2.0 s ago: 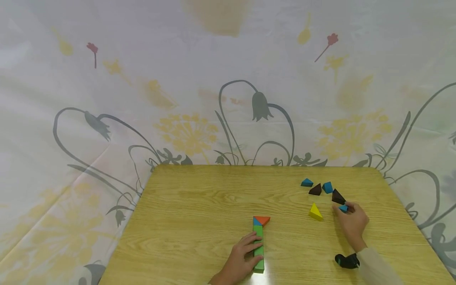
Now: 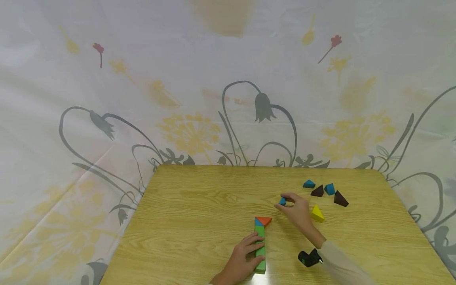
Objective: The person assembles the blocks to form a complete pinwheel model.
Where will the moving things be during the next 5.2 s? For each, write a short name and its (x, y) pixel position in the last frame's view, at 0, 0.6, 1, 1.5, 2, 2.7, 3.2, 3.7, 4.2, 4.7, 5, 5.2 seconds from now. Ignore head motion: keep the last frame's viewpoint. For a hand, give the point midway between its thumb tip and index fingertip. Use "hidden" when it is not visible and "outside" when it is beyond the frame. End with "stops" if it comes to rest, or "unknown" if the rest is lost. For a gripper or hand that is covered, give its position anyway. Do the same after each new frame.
small blue triangular block: (282, 201) (273, 203) (265, 205) (260, 207) (258, 213) stops
right hand: (279, 200) (269, 201) (263, 204) (258, 206) (260, 209) (258, 215) (258, 215) (259, 215) (265, 207) (287, 196) (304, 191) (311, 190)

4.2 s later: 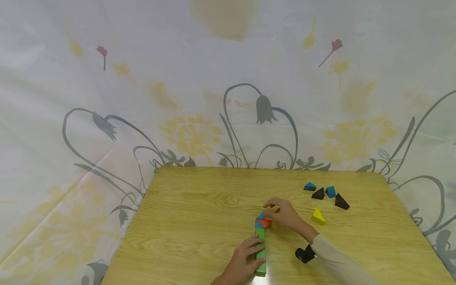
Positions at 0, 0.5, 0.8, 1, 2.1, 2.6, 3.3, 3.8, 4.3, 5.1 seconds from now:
dark brown triangular block: (341, 202) (341, 202) (341, 202) (341, 202) (341, 202) (344, 200) (341, 199) (325, 193) (299, 191) (278, 194)
right hand: (266, 209) (287, 198) (305, 194) (312, 193) (344, 201) (344, 200) (343, 198) (326, 192) (304, 188) (281, 191)

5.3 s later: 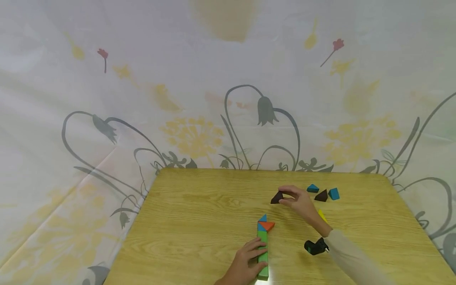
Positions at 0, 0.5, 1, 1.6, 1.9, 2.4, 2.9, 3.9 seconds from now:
dark brown triangular block: (277, 198) (268, 203) (261, 207) (261, 210) stops
right hand: (280, 194) (271, 199) (264, 202) (261, 204) (260, 206) (260, 211) stops

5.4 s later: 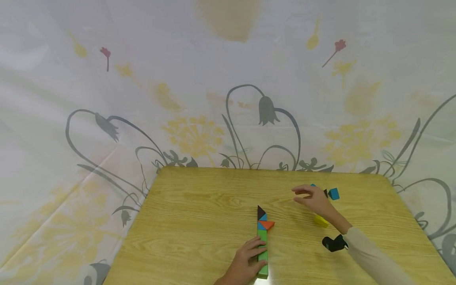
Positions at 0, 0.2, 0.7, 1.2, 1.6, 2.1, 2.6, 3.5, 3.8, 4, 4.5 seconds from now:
blue triangular block: (334, 193) (334, 193) (334, 193) (334, 193) (334, 193) (333, 192) (331, 188) (299, 186) (286, 188) (278, 190) (261, 197)
right hand: (294, 194) (300, 190) (316, 187) (327, 187) (334, 186) (333, 191) (332, 186) (300, 186) (287, 187) (278, 189) (261, 197)

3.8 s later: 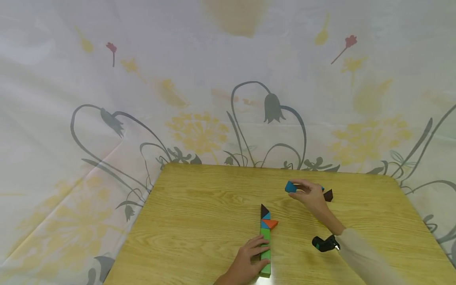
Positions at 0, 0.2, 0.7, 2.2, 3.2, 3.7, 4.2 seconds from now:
blue triangular block: (291, 188) (282, 189) (265, 196) (244, 210) (252, 212) (255, 213) (256, 213)
right hand: (291, 187) (282, 188) (265, 195) (245, 210) (251, 209) (256, 210) (256, 210)

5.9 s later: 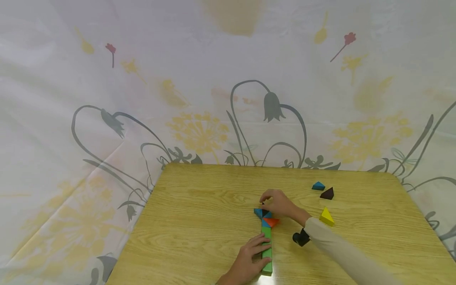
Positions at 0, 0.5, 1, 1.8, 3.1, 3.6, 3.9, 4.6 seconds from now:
dark brown triangular block: (328, 194) (328, 194) (328, 194) (329, 193) (332, 192) (327, 189) (318, 189) (298, 190)
right hand: (262, 204) (280, 192) (302, 186) (326, 189) (331, 192) (328, 190) (321, 189) (302, 189)

